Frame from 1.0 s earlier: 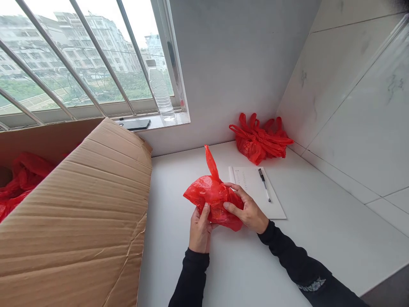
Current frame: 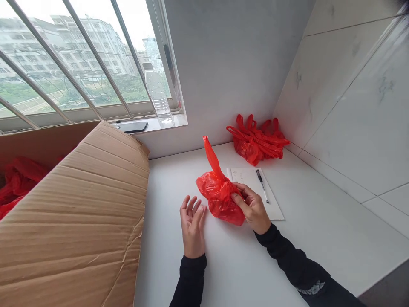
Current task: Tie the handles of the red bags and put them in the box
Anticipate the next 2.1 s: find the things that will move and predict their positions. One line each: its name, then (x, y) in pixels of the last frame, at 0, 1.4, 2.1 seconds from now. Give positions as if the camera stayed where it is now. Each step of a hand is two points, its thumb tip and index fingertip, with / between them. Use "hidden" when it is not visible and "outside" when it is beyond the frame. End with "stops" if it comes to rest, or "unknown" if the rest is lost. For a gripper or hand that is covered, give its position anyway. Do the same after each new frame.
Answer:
red plastic bag with knotted handles: (220, 197) (214, 213) (215, 209)
left hand: (201, 206)/(193, 196) (211, 206)/(207, 195) (211, 205)/(211, 201)

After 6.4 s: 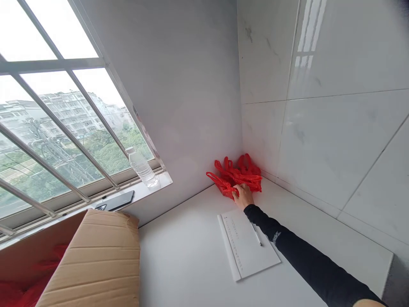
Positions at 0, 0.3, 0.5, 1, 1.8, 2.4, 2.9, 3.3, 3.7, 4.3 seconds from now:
red plastic bag with knotted handles: (230, 188) (226, 217) (217, 263) (209, 296) (216, 294) (218, 288) (221, 281) (223, 268) (208, 275) (214, 288)
right hand: (230, 188)/(232, 188) (234, 206)/(232, 207) (226, 241)/(225, 245) (214, 266)/(210, 269) (218, 272)/(217, 253) (222, 266)/(220, 249) (224, 257)/(224, 242) (228, 252)/(228, 237) outside/(201, 285) (220, 266)/(220, 266)

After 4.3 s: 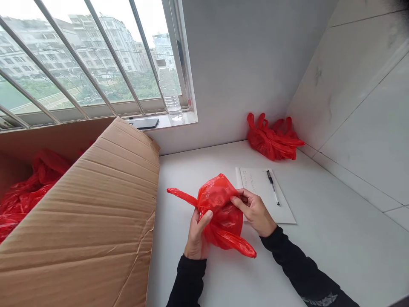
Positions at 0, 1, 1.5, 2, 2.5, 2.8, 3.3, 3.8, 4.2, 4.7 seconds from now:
red plastic bag with knotted handles: (220, 211) (220, 215) (221, 208) (213, 207) (208, 202) (209, 203) (209, 203) (211, 204) (210, 205) (222, 207)
left hand: (210, 210)/(211, 198) (203, 206)/(210, 202) (217, 213)/(215, 206) (202, 208)/(203, 207) (209, 213)/(200, 194) (212, 212)/(203, 195) (215, 213)/(203, 194) (218, 214)/(202, 194) (214, 216)/(204, 199) (213, 214)/(212, 200)
right hand: (231, 196)/(229, 198) (229, 200)/(225, 200) (231, 196)/(231, 197) (227, 204)/(223, 199) (223, 211)/(218, 193) (223, 212)/(220, 199) (221, 216)/(219, 197) (224, 210)/(221, 200) (224, 206)/(222, 203) (232, 196)/(230, 188)

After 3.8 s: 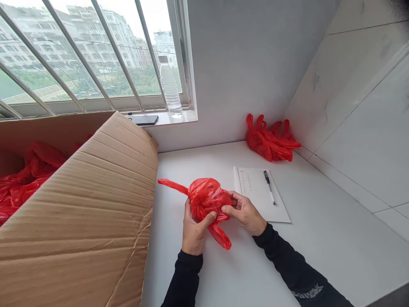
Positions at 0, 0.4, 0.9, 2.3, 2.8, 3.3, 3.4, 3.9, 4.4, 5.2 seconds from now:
red plastic bag with knotted handles: (209, 201) (208, 202) (219, 204) (215, 214) (217, 210) (214, 206) (209, 204) (205, 200) (201, 199) (207, 200)
left hand: (216, 211)/(200, 191) (211, 213)/(202, 196) (211, 211)/(210, 198) (204, 207)/(204, 204) (214, 212)/(207, 200) (215, 214)/(208, 199) (211, 212)/(203, 199) (203, 213)/(197, 193) (201, 214)/(193, 193) (208, 217)/(198, 191)
right hand: (222, 208)/(219, 197) (222, 204)/(219, 201) (230, 194)/(228, 186) (222, 205)/(218, 197) (229, 194)/(223, 189) (227, 198)/(222, 199) (226, 198)/(220, 194) (227, 196)/(220, 194) (225, 202)/(222, 194) (225, 201)/(222, 192)

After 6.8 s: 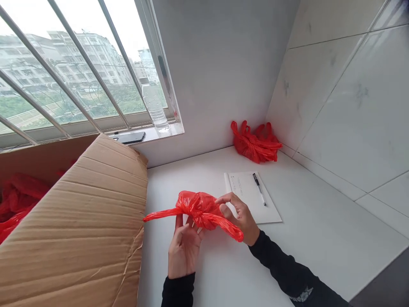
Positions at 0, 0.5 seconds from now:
left hand: (187, 220)/(184, 203) (194, 220)/(190, 214)
right hand: (221, 206)/(216, 206) (215, 218)/(211, 215)

